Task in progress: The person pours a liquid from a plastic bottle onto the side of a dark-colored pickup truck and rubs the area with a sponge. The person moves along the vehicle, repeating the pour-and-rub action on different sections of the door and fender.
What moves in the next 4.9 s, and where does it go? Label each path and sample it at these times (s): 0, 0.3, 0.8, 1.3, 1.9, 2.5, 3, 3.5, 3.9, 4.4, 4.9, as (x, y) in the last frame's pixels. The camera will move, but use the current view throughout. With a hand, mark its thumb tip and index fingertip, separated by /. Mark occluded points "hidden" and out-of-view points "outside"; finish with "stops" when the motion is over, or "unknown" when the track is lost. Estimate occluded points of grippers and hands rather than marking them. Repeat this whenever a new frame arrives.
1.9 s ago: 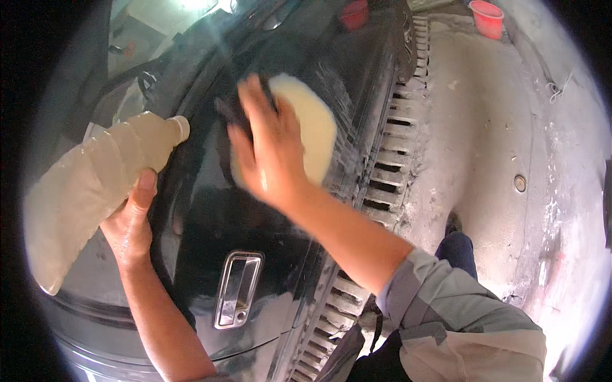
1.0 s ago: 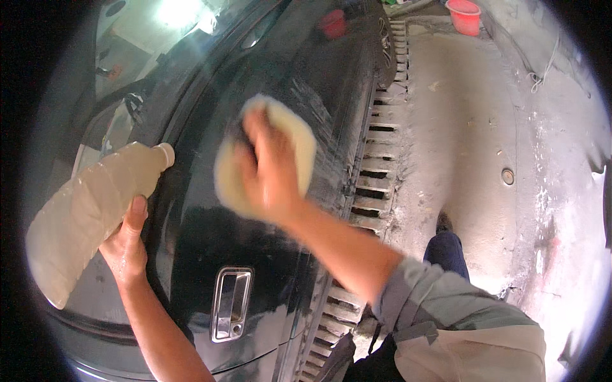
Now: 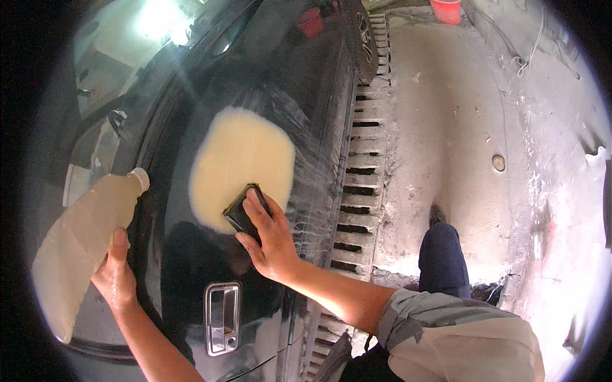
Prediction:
clear plastic bottle with white cap: (80, 241) (81, 238) (77, 243) (76, 242) (76, 237) (79, 225) (80, 221) (82, 210) (83, 210) (81, 211) (85, 219)
dark sanding block: (248, 212) (271, 132) (269, 178) (274, 210) (288, 162) (295, 155) (285, 188) (280, 235) (271, 232) (270, 242) (248, 225)
left hand: (114, 232)/(99, 220) (114, 231)/(96, 217) (108, 233)/(91, 219) (97, 238)/(86, 223) (96, 235)/(83, 220) (99, 229)/(84, 217) (94, 229)/(88, 216) (89, 230)/(87, 215) (91, 232)/(87, 215) (97, 229)/(86, 209) (105, 228)/(86, 206)
right hand: (242, 224)/(248, 187) (260, 151)/(278, 122) (265, 187)/(281, 158) (267, 214)/(279, 186) (281, 169)/(303, 149) (281, 174)/(300, 153) (278, 201)/(297, 175) (272, 244)/(287, 211) (267, 243)/(280, 208) (266, 255)/(270, 225) (242, 244)/(239, 210)

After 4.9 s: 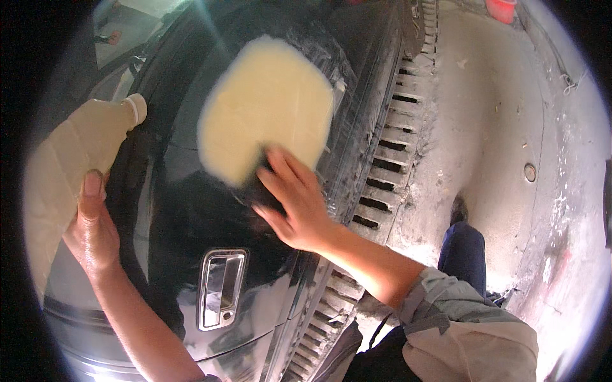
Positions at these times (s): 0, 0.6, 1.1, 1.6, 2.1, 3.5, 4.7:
clear plastic bottle with white cap: (65, 167) (61, 186) (63, 194) (65, 200) (65, 198) (65, 193) (65, 199)
dark sanding block: (263, 183) (229, 80) (245, 101) (265, 163) (275, 178) (304, 178) (308, 179)
left hand: (84, 177)/(71, 152) (91, 187)/(75, 166) (95, 186)/(81, 171) (95, 191)/(84, 175) (97, 187)/(72, 168) (85, 186)/(76, 176) (89, 195)/(78, 183)
right hand: (253, 206)/(255, 164) (221, 125)/(240, 74) (239, 128)/(260, 79) (252, 179)/(271, 131) (266, 189)/(288, 145) (293, 185)/(319, 154) (299, 176)/(322, 145)

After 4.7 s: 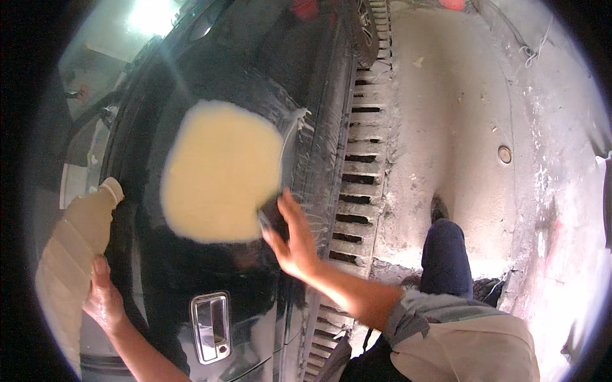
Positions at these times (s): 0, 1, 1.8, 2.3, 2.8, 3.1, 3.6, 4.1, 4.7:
clear plastic bottle with white cap: (69, 262) (79, 275) (83, 274) (81, 274) (80, 275) (82, 274) (81, 285) (78, 278) (70, 270)
dark sanding block: (275, 216) (253, 135) (273, 143) (241, 123) (230, 108) (223, 137) (188, 114) (193, 114) (193, 242)
left hand: (88, 257)/(76, 245) (101, 270)/(90, 263) (104, 275)/(97, 269) (106, 276)/(102, 272) (109, 277)/(106, 272) (110, 264)/(98, 250) (111, 256)/(88, 233) (111, 253)/(79, 223) (111, 244)/(76, 213)
right hand: (267, 215)/(283, 182) (242, 158)/(248, 118) (258, 162)/(264, 124) (243, 145)/(251, 102) (232, 141)/(240, 101) (220, 157)/(227, 113) (191, 144)/(199, 97) (188, 148)/(200, 101) (198, 253)/(182, 217)

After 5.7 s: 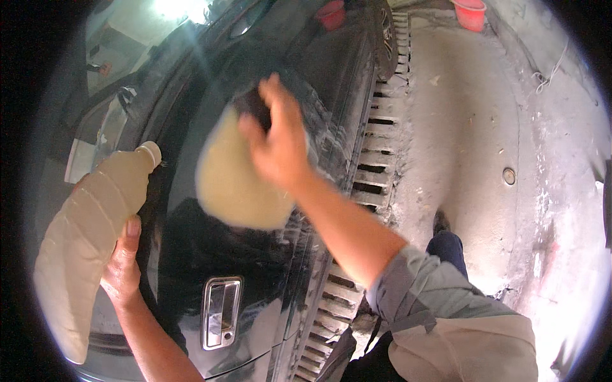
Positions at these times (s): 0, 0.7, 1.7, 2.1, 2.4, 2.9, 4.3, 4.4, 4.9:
clear plastic bottle with white cap: (84, 234) (87, 225) (86, 227) (88, 225) (95, 238) (211, 269) (359, 92) (364, 89) (339, 34)
dark sanding block: (254, 109) (280, 212) (302, 167) (295, 207) (360, 125) (393, 211) (372, 40) (373, 36) outside
left hand: (131, 213)/(97, 185) (128, 211)/(99, 185) (124, 212)/(93, 191) (128, 213)/(97, 190) (132, 219)/(98, 190) (195, 207)/(186, 192) (287, 134)/(234, 111) (274, 155)/(223, 145) (185, 216)/(183, 270)
right hand: (249, 126)/(268, 89) (271, 217)/(288, 183) (294, 174)/(314, 152) (285, 213)/(305, 185) (355, 129)/(363, 121) (391, 176)/(355, 200) (344, 10)/(314, 63) (338, 9)/(311, 63) outside/(292, 38)

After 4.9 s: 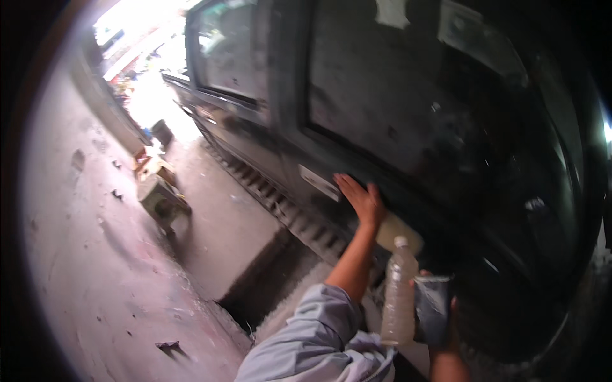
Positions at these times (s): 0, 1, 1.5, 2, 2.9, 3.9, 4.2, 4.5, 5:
clear plastic bottle with white cap: (400, 294) (425, 317) (439, 321) (433, 318) (419, 314) (412, 302) (410, 306) (418, 306) (435, 316)
dark sanding block: (433, 308) (454, 329) (467, 329) (459, 325) (447, 321) (444, 312) (442, 318) (451, 319) (464, 330)
left hand: (372, 185)/(344, 175) (356, 184)/(333, 185) (429, 251)/(404, 243) (354, 212)/(343, 212) (343, 210)/(331, 210) (414, 231)/(383, 223) (381, 190)/(351, 177) (443, 245)/(421, 225) (450, 251)/(437, 227)
right hand: (457, 299)/(422, 275) (473, 327)/(442, 304) (490, 318)/(456, 303) (480, 317)/(448, 301) (465, 314)/(436, 299) (465, 307)/(434, 285) (463, 316)/(434, 289) (472, 314)/(440, 289) (488, 323)/(456, 302)

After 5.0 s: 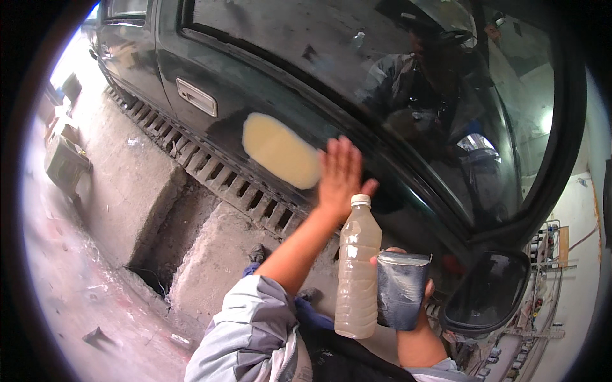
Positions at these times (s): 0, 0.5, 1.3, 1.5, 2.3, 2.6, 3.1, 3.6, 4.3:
left hand: (370, 180)/(352, 146) (307, 120)/(271, 94) (358, 169)/(328, 133) (367, 182)/(348, 147) (337, 156)/(309, 106) (337, 155)/(310, 106) unknown

